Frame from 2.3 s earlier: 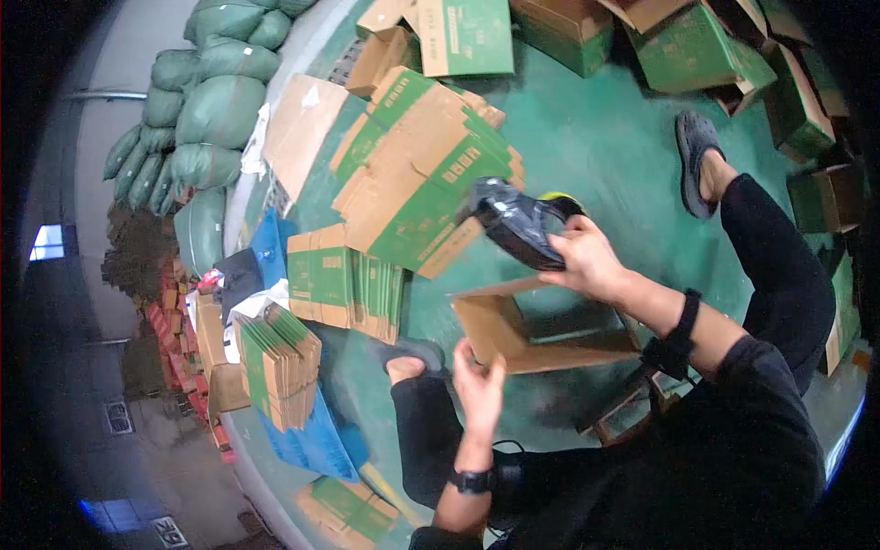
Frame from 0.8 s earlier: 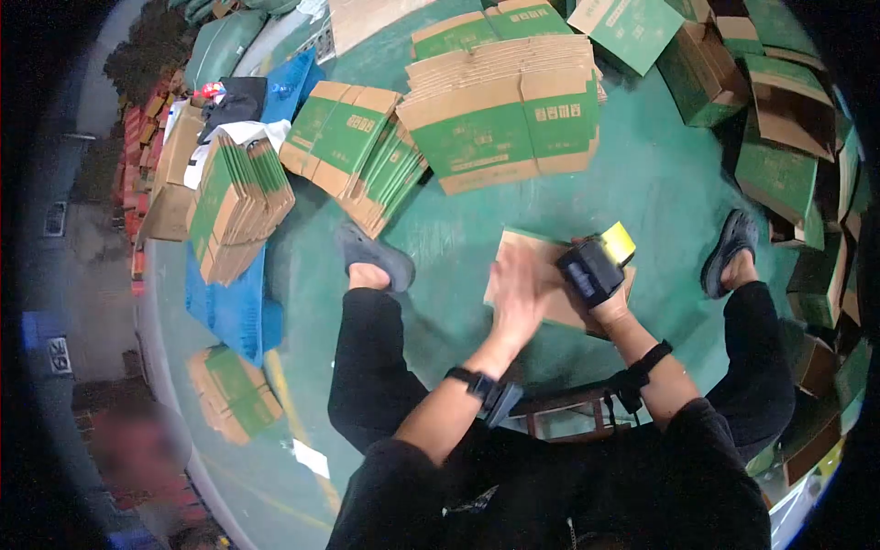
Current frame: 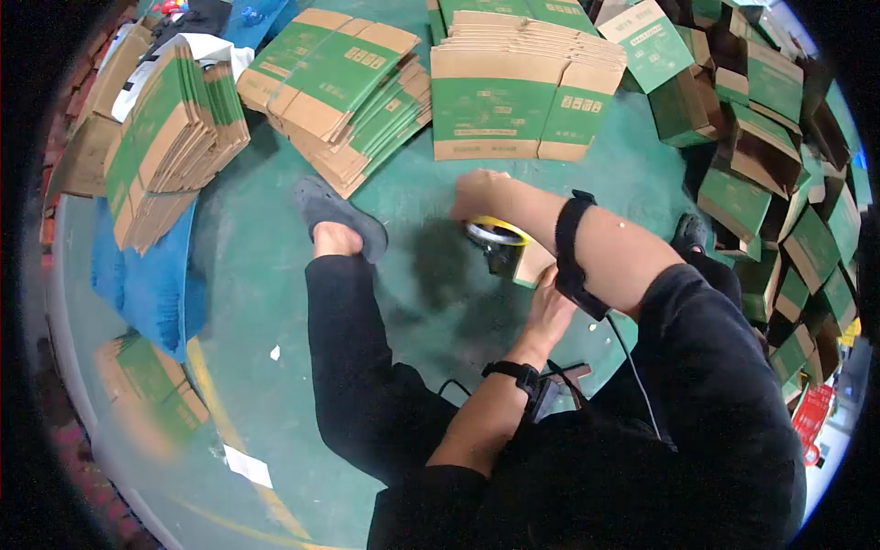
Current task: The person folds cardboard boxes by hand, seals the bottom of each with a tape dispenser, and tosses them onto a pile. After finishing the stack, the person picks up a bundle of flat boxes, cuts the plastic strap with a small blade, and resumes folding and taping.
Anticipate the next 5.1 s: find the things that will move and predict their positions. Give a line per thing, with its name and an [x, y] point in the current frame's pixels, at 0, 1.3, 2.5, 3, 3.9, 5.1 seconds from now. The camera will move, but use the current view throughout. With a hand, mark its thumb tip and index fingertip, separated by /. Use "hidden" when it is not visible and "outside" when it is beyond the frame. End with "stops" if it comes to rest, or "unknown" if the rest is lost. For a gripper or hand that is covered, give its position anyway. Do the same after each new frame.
black tape dispenser with yellow roll: [495, 242] [712, 305] [735, 208] [662, 252] [624, 215] [632, 233]
green and brown cardboard box: [536, 264] [741, 229] hidden hidden hidden hidden
green and brown cardboard box: [520, 107] [520, 107] [564, 201] [572, 257] [602, 272] [591, 250]
left hand: [575, 296]/[584, 273] [767, 179]/[753, 136] [578, 205]/[584, 196] [556, 223]/[547, 207] [628, 299]/[607, 254] [585, 282]/[597, 250]
right hand: [454, 210]/[464, 196] [730, 276]/[710, 274] [712, 248]/[712, 232] [645, 291]/[643, 272] [630, 240]/[636, 224] [606, 247]/[612, 215]

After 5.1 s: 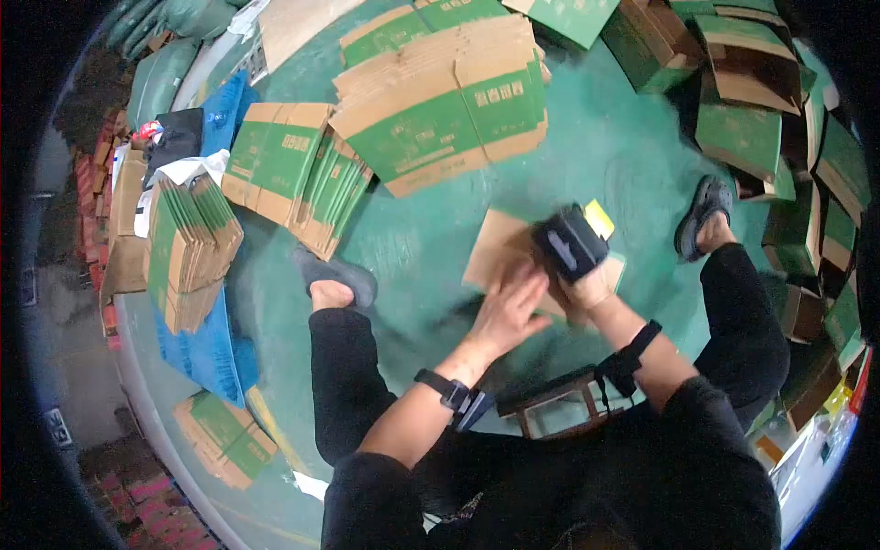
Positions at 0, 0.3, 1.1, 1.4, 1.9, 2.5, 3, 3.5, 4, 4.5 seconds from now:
black tape dispenser with yellow roll: [575, 239] [504, 184] [437, 232] [599, 294] [570, 266] [573, 273] [612, 284] [631, 313] hidden [683, 232]
green and brown cardboard box: [539, 267] [535, 272] [528, 271] [540, 265] [555, 275] [533, 262] [567, 266] [564, 273] hidden [784, 285]
left hand: [535, 305]/[536, 269] [535, 317]/[542, 283] [532, 314]/[537, 280] [541, 313]/[541, 280] [507, 258]/[515, 251] [446, 233]/[455, 243] [523, 212]/[478, 188] [517, 218]/[514, 216] [749, 156]/[735, 104] [470, 114]/[459, 61]
right hand: [546, 263]/[539, 228] [552, 245]/[533, 202] [405, 208]/[426, 201] [610, 271]/[605, 251] [607, 310]/[597, 262] [608, 299]/[595, 261] [641, 311]/[630, 277] [615, 279]/[610, 281] unknown

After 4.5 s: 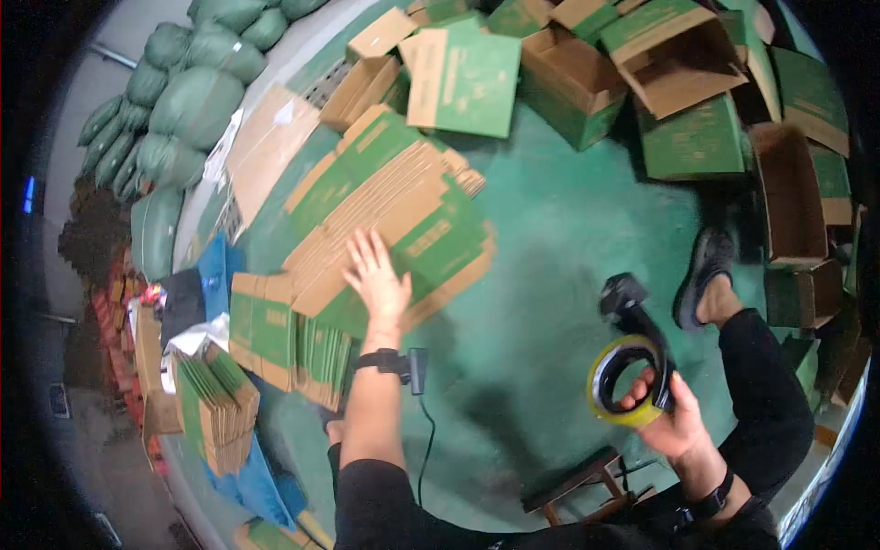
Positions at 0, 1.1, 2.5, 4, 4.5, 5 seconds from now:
black tape dispenser with yellow roll: [631, 355] [550, 339] [475, 343] [362, 419] [512, 449] [616, 403]
green and brown cardboard box: [406, 261] [472, 380] [485, 416] [485, 399] [496, 402] [501, 400]
left hand: [405, 273]/[372, 230] [389, 402]/[367, 384] [518, 442]/[477, 416] [490, 450]/[481, 427] [495, 456]/[481, 437] [450, 382]/[426, 386]
right hand: [682, 371]/[646, 376] [547, 415]/[570, 376] [492, 392]/[492, 375] [344, 421]/[349, 400] [532, 462]/[522, 435] [627, 407]/[618, 393]

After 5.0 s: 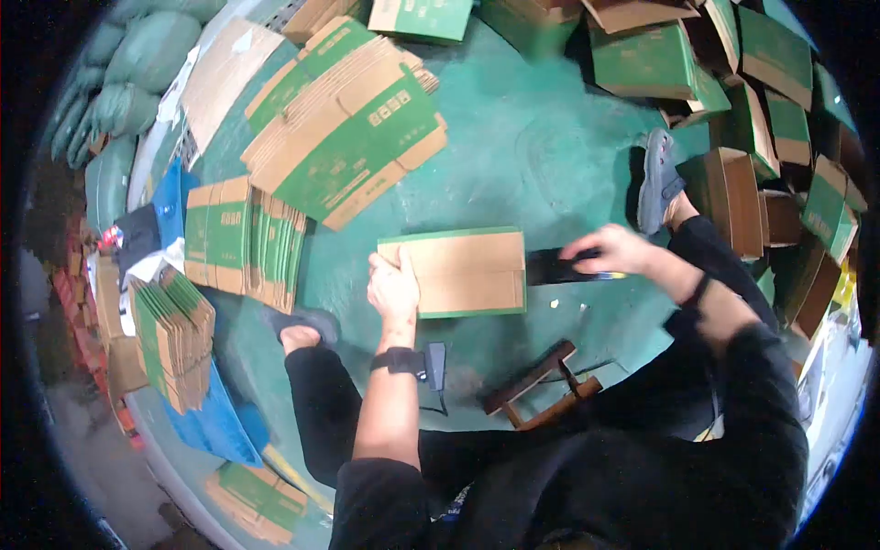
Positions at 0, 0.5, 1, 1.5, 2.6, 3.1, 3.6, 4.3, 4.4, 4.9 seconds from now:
black tape dispenser with yellow roll: [571, 265] [741, 216] [652, 174] [540, 93] [461, 172] [416, 232] [478, 223] [464, 222] [394, 217] [378, 273]
green and brown cardboard box: [454, 272] [577, 138] [742, 117] stops
green and brown cardboard box: [355, 148] [355, 148] [357, 143] [410, 212] [450, 290] [481, 287] [471, 287] [497, 265] [503, 263] [491, 264]
left hand: [402, 247]/[378, 258] [591, 87]/[534, 46] [356, 138]/[321, 104] [384, 246]/[386, 230] [407, 288]/[392, 270] [523, 306]/[490, 266] [417, 295]/[393, 282] [491, 318]/[480, 281] [491, 312]/[477, 273] [474, 302]/[470, 275]
right hand: [583, 269]/[572, 257] [716, 212]/[717, 208] [719, 197]/[669, 184] [518, 193]/[526, 168] [478, 235]/[490, 210] [467, 251]/[461, 238] [505, 265]/[499, 250] [493, 248]/[479, 231] [451, 251]/[422, 229] [339, 262]/[350, 243]

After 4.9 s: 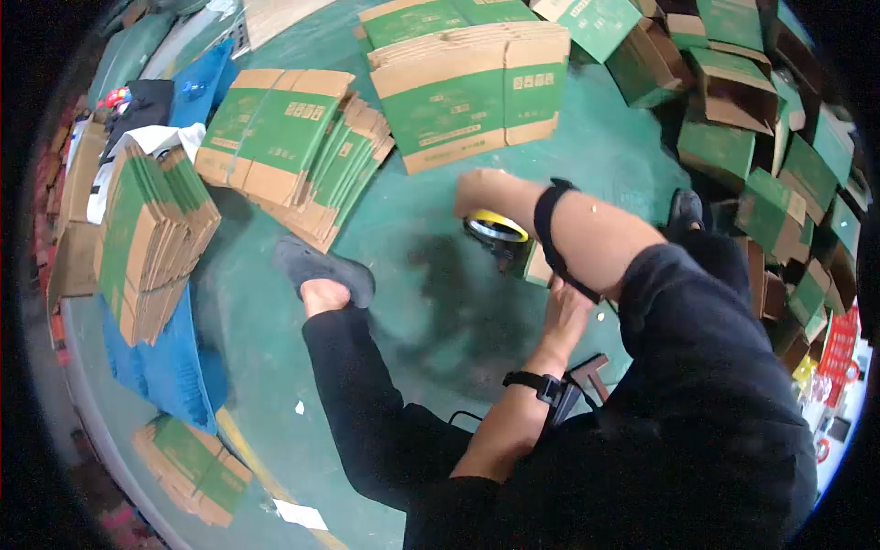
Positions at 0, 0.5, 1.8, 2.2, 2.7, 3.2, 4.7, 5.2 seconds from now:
black tape dispenser with yellow roll: [495, 236] [678, 293] [786, 262] [702, 216] [659, 224] [639, 220] [611, 207] [592, 232]
green and brown cardboard box: [550, 267] [545, 258] hidden [782, 178] stops
green and brown cardboard box: [470, 103] [470, 103] [470, 103] [475, 109] [539, 272] [545, 263] [527, 270] [537, 265]
left hand: [591, 293]/[596, 267] [598, 275]/[585, 247] [646, 91]/[640, 49] [494, 102]/[491, 51] [572, 273]/[571, 258] [500, 273]/[444, 258] [519, 257]/[491, 234] [559, 292]/[556, 257]
right hand: [455, 209]/[466, 193] [699, 316]/[692, 295] [811, 288]/[795, 260] [733, 243]/[716, 237] [658, 279]/[672, 256] [635, 270]/[639, 247] [592, 259]/[586, 236] [573, 251]/[568, 229]

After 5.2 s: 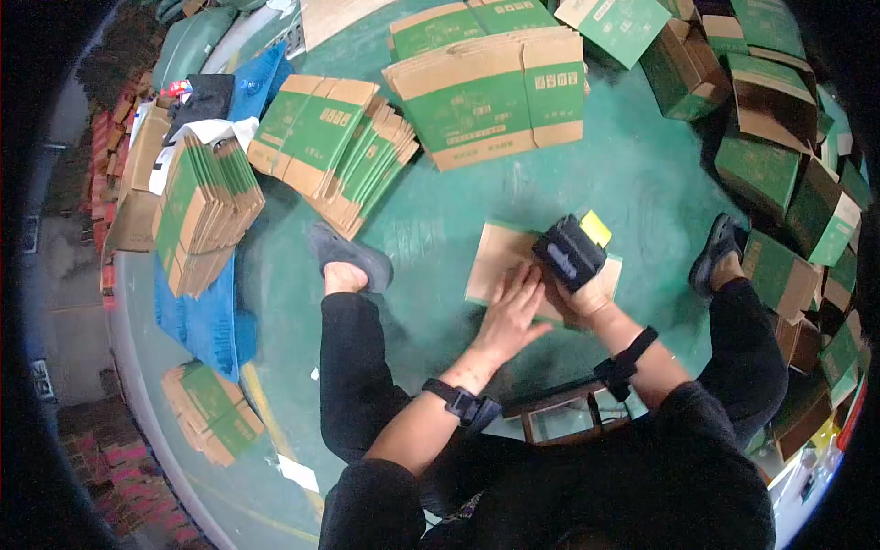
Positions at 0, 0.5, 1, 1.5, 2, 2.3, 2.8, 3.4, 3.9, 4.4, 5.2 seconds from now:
black tape dispenser with yellow roll: [573, 249] [432, 242] [583, 294] [663, 310] [751, 317] [802, 296] [672, 231] [644, 267] [640, 230] [591, 191] [601, 210]
green and brown cardboard box: [542, 278] [518, 281] [535, 280] [573, 273] [806, 223] hidden hidden hidden hidden hidden hidden
green and brown cardboard box: [490, 107] [490, 107] [490, 107] [490, 107] [490, 107] [490, 107] [505, 104] [545, 285] [550, 294] [538, 288] [542, 280]
left hand: [536, 306]/[533, 270] [537, 325]/[537, 286] [537, 325]/[539, 296] [531, 228]/[498, 227] [754, 115]/[716, 87] [636, 77]/[596, 35] [485, 106]/[477, 60] [548, 293]/[548, 279] [483, 292]/[467, 270] [510, 257]/[499, 242] [505, 250]/[478, 224]
right hand: [553, 267]/[546, 244] [399, 231]/[411, 211] [603, 313]/[591, 280] [669, 315]/[662, 302] [763, 286]/[751, 290] [828, 320]/[819, 288] [699, 261]/[679, 251] [636, 326]/[648, 299] [631, 296]/[646, 277] [583, 250]/[603, 235] [591, 265]/[586, 233]

